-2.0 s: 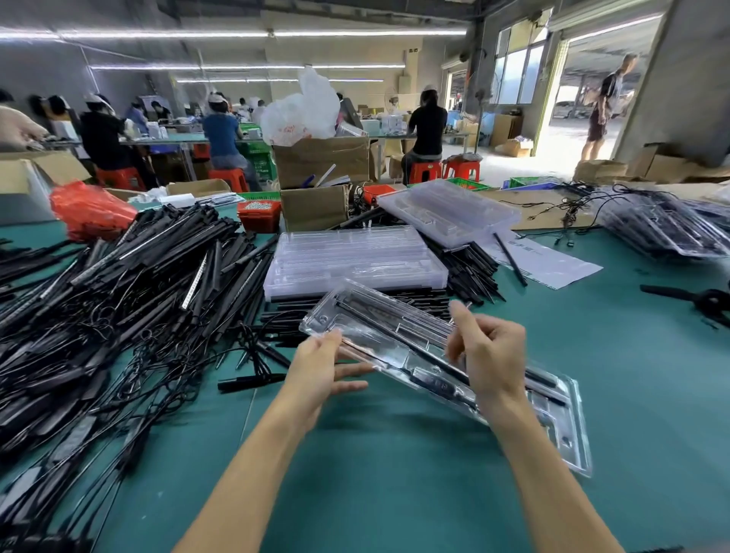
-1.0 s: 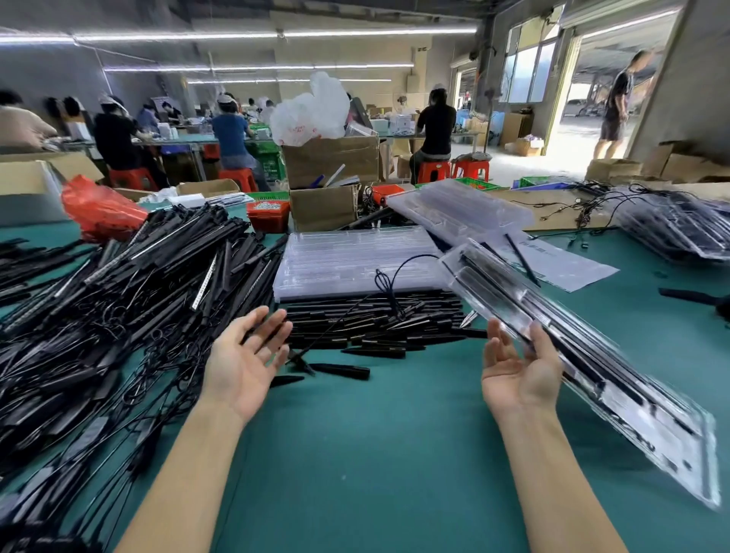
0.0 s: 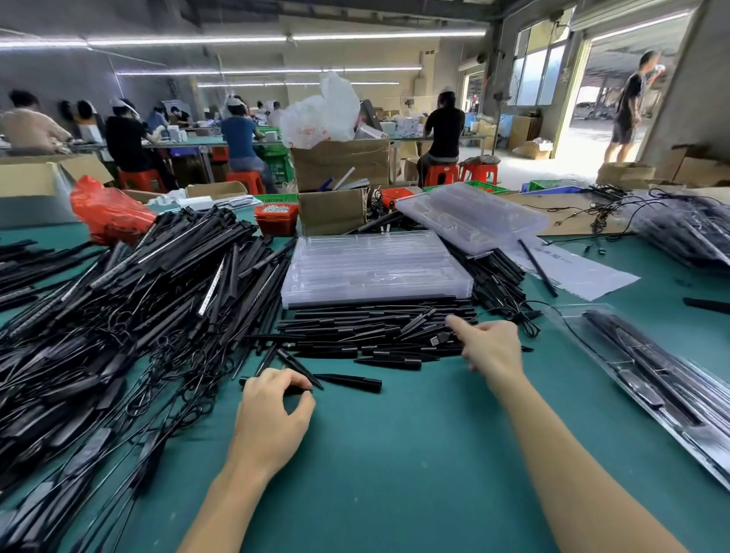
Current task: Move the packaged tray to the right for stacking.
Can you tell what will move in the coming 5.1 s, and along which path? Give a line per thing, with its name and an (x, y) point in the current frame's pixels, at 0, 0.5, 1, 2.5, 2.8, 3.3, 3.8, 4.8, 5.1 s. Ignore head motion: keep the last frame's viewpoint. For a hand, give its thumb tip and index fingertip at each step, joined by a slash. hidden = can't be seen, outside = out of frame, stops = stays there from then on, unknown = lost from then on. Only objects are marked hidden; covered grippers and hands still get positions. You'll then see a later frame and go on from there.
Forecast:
clear plastic clamshell tray: hidden hidden hidden hidden (382, 261) (383, 261) (386, 260) (432, 193) (462, 408)
left hand: (307, 392)/(314, 389) (313, 378)/(315, 381) (319, 314)/(314, 291) (310, 287)/(314, 292) (306, 282)/(309, 291) (302, 288)/(315, 284) (317, 267)/(314, 259) (317, 382)/(326, 387) (348, 490)/(351, 489)
right hand: (449, 317)/(461, 348) (433, 338)/(448, 346) (477, 310)/(475, 329) (408, 350)/(408, 354) (409, 346)/(408, 351) (404, 345)/(408, 352) (401, 344)/(407, 354) (542, 315)/(472, 302) (552, 309)/(465, 302)

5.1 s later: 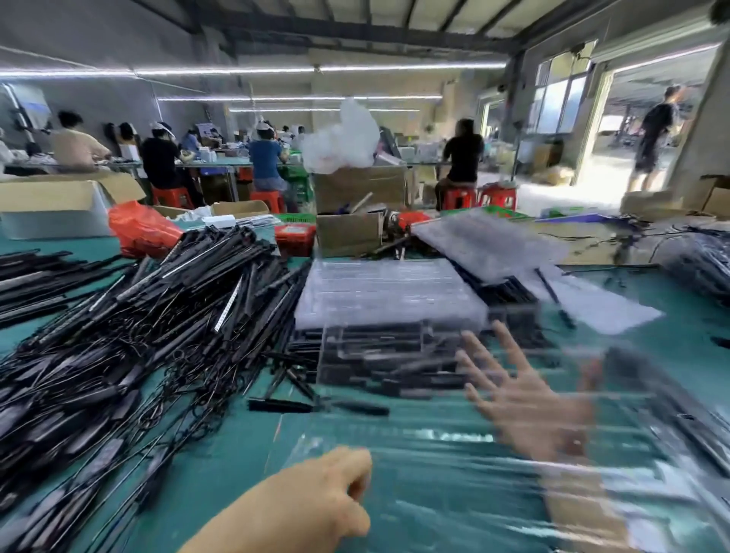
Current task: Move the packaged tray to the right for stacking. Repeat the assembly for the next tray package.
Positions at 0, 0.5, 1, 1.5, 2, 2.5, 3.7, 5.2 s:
clear plastic clamshell tray: (468, 445) (430, 460) (423, 498) (403, 496) (417, 498) (396, 480) (397, 495) (395, 517)
long black rod: hidden hidden hidden hidden hidden (381, 345) (376, 341) (401, 515)
left hand: (350, 523)/(352, 521) (332, 375)/(311, 354) (305, 417)/(308, 392) (331, 438)/(300, 441) (349, 426)/(333, 420) (344, 407)/(331, 404) (352, 434)/(342, 390) (357, 513)/(374, 492)

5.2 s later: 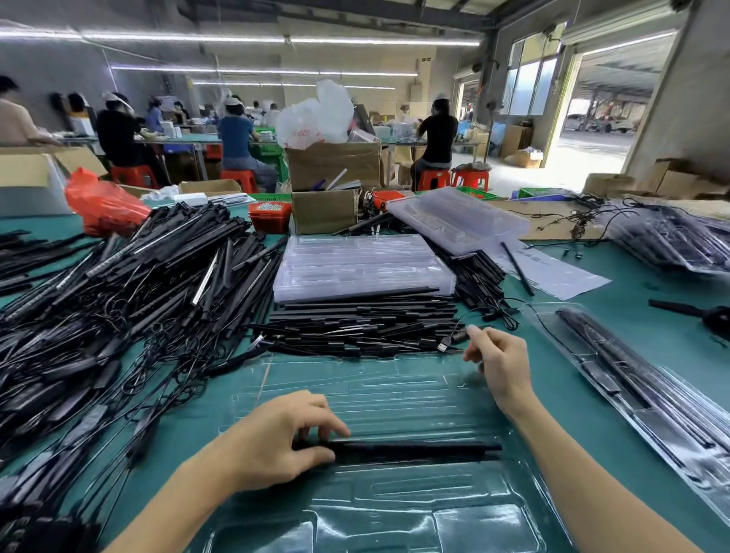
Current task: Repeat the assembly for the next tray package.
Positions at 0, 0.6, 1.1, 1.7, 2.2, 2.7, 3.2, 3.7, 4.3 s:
long black rod: (376, 452) (372, 446) (359, 447) stops
short black pointed stake: hidden hidden hidden (378, 343) (368, 389) (424, 482) stops
left hand: (337, 454)/(352, 436) (345, 455)/(356, 438) (325, 439)/(332, 389) (332, 432)/(336, 384) (364, 419)/(366, 391) (429, 491)/(414, 473) (424, 482)/(423, 471) (219, 326)/(205, 322) (232, 283)/(225, 305)
right hand: (469, 330)/(468, 358) (455, 351)/(460, 344) (439, 341)/(445, 331) (390, 340)/(392, 337) (399, 392)/(403, 395) (412, 344)/(411, 366) (414, 346)/(413, 368) (415, 347)/(414, 370) (420, 344)/(419, 365)

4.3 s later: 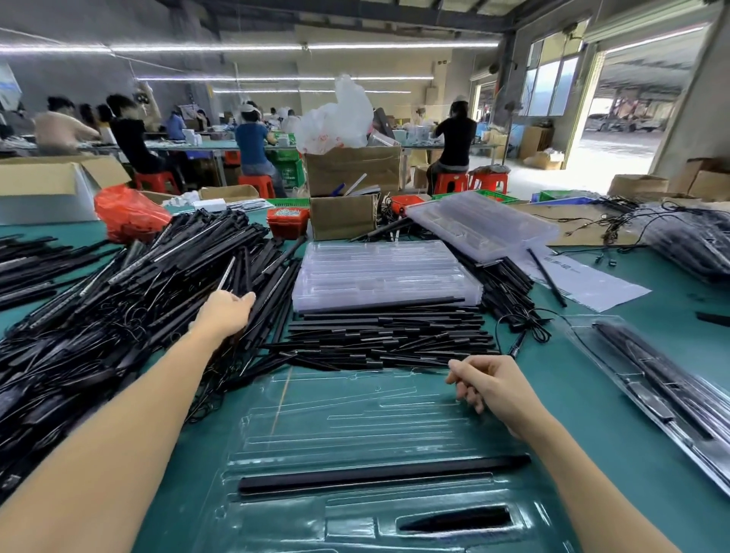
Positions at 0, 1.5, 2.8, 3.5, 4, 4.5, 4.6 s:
black folding lamp with cable: (232, 285) (437, 179) hidden hidden hidden hidden (422, 249)
left hand: (250, 292)/(244, 316) (331, 304)/(347, 318) unknown
right hand: (448, 360)/(447, 384) (361, 247)/(359, 222) unknown

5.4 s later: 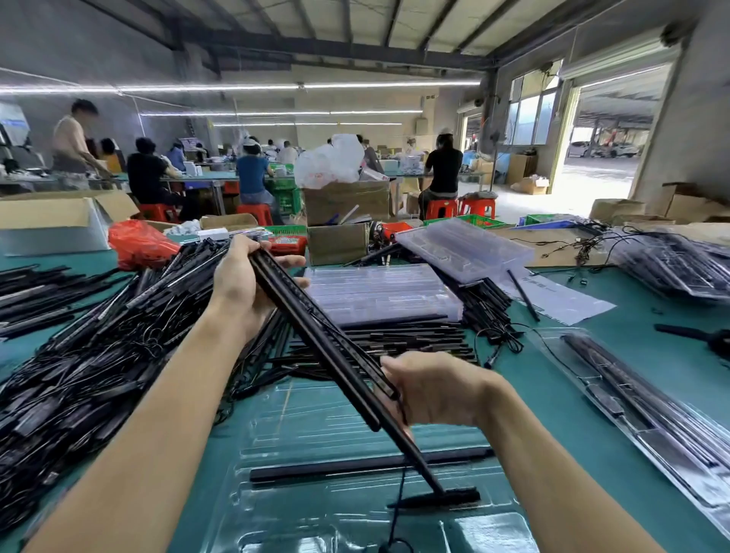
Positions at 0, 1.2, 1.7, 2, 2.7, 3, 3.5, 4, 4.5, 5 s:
black folding lamp with cable: (333, 348) (354, 376) (336, 462) (341, 481) (352, 422) (340, 414) (370, 455) (380, 468) (380, 470) (381, 482)
left hand: (256, 242)/(273, 248) (244, 341)/(248, 329) (261, 373)/(259, 366) (249, 403)/(267, 395) (241, 417)/(240, 401) (218, 420)/(215, 398) (261, 436)/(261, 418) (282, 442)/(282, 438) (287, 433)/(287, 447) (278, 463)/(290, 469)
right hand: (373, 372)/(384, 413) (428, 392)/(429, 390) (441, 325)/(410, 272) (430, 318)/(411, 287) (413, 305)/(412, 330) (460, 338)/(450, 349) (438, 276)/(459, 287) (438, 282)/(418, 263) (443, 308)/(403, 270) (424, 303)/(402, 281)

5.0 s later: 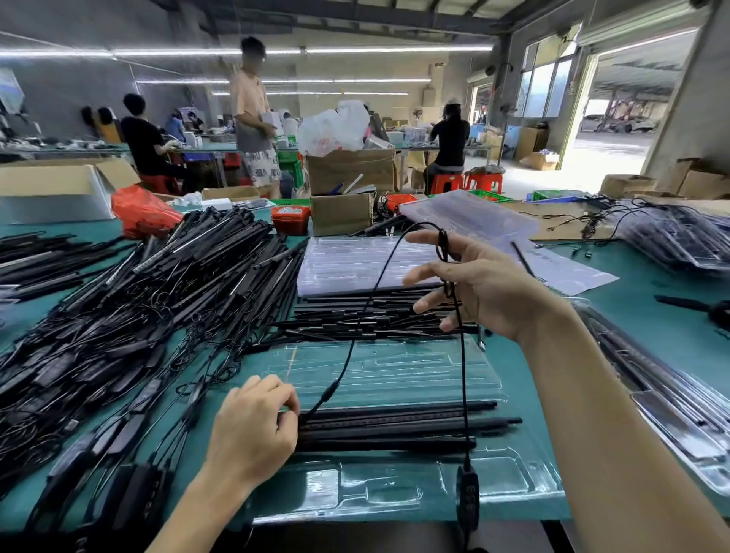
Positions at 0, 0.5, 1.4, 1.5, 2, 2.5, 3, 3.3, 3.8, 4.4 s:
left hand: (285, 413)/(296, 418) (338, 438)/(327, 440) (327, 422)/(347, 382) (326, 421)/(346, 381) (321, 418)/(346, 382) (304, 381)/(338, 357) (344, 343)/(358, 330) (367, 341)/(385, 323) (372, 361)/(398, 347) (374, 359)/(405, 336)
right hand: (427, 262)/(405, 241) (420, 269)/(399, 250) (422, 284)/(403, 267) (422, 284)/(401, 266) (430, 267)/(414, 254) (426, 263)/(405, 246) (422, 268)/(405, 254) (420, 272)/(404, 258) (415, 279)/(397, 265) (410, 278)/(390, 264)

